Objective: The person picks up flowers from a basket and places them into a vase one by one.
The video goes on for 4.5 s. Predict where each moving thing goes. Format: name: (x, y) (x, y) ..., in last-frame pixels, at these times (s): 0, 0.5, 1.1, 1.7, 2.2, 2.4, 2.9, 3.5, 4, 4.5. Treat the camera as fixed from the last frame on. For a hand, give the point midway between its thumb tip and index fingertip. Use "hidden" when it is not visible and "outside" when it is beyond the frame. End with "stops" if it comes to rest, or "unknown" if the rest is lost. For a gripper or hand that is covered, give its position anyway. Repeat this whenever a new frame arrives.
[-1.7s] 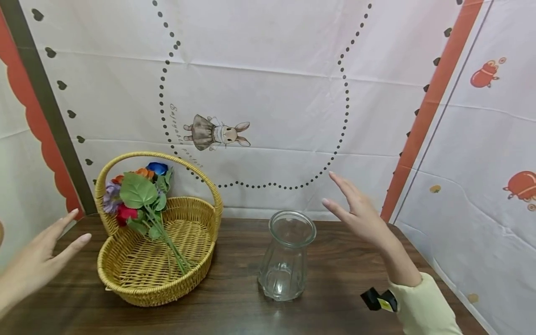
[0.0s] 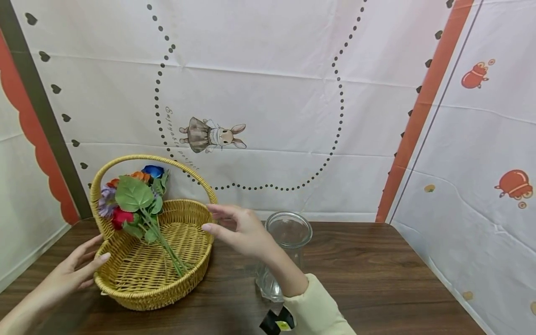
orange sunflower: (135, 194) (135, 194) (135, 194) (135, 194) (135, 194) (136, 194) (137, 193) (135, 191) (132, 183) (134, 192)
left hand: (95, 245) (100, 248) (104, 247) stops
right hand: (200, 218) (178, 233) (165, 242) (161, 239) (162, 241) (163, 251) (170, 249) (171, 241) (159, 229) (167, 242)

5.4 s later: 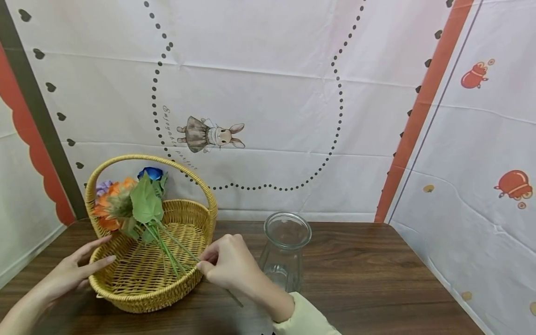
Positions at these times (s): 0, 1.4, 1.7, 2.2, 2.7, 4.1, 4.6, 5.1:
orange sunflower: (141, 214) (226, 144) (268, 110) (293, 107) (281, 153) (265, 197) stops
right hand: (195, 267) (259, 234) (272, 208) (281, 187) (277, 215) (234, 245) (204, 251) (184, 251)

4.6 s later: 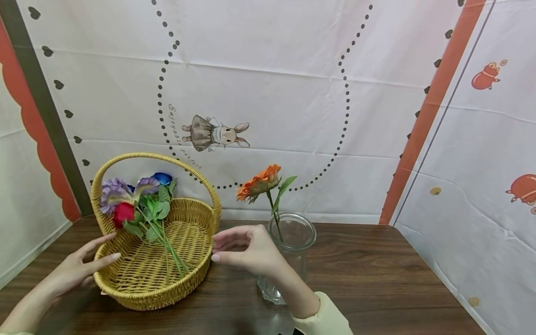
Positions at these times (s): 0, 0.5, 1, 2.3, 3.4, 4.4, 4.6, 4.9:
right hand: (208, 250) (188, 250) (178, 250) (162, 250) (161, 266) (160, 246) (162, 244) (165, 244)

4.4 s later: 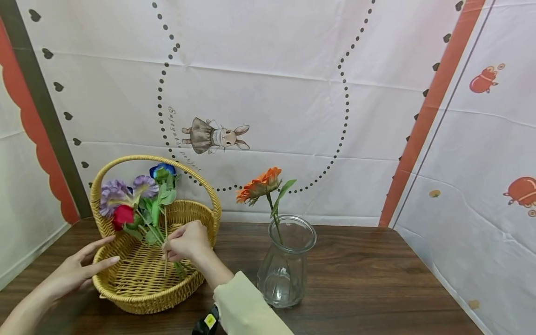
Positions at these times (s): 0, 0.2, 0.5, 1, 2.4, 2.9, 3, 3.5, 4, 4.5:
blue rose: (165, 195) (164, 193) (160, 190) (157, 198) (229, 182) (278, 155) (293, 147) (318, 140) (291, 164) (302, 166)
right hand: (160, 248) (161, 246) (164, 247) (170, 263) (252, 268) (278, 242) (282, 232) (291, 206) (286, 224) (292, 221)

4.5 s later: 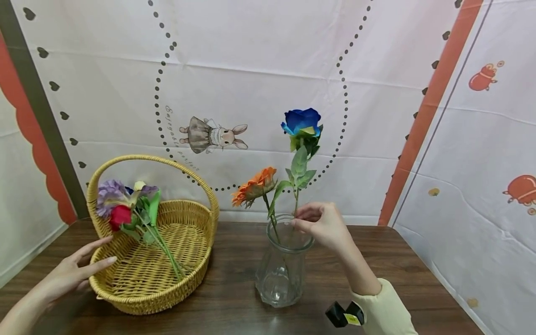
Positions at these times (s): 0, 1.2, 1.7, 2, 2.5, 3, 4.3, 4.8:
blue rose: (300, 165) (277, 192) stops
right hand: (290, 221) (286, 226) (254, 241) (229, 246) (190, 252) (166, 253) (153, 253) unknown

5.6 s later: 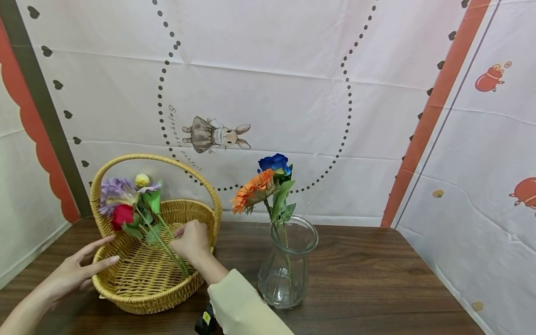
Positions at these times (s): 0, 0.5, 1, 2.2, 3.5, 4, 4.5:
pale yellow tulip: (157, 210) (156, 201) (162, 201) (200, 235) (314, 139) (298, 169) (286, 211)
right hand: (170, 243) (169, 233) (175, 237) (235, 284) (298, 197) (292, 217) (291, 222)

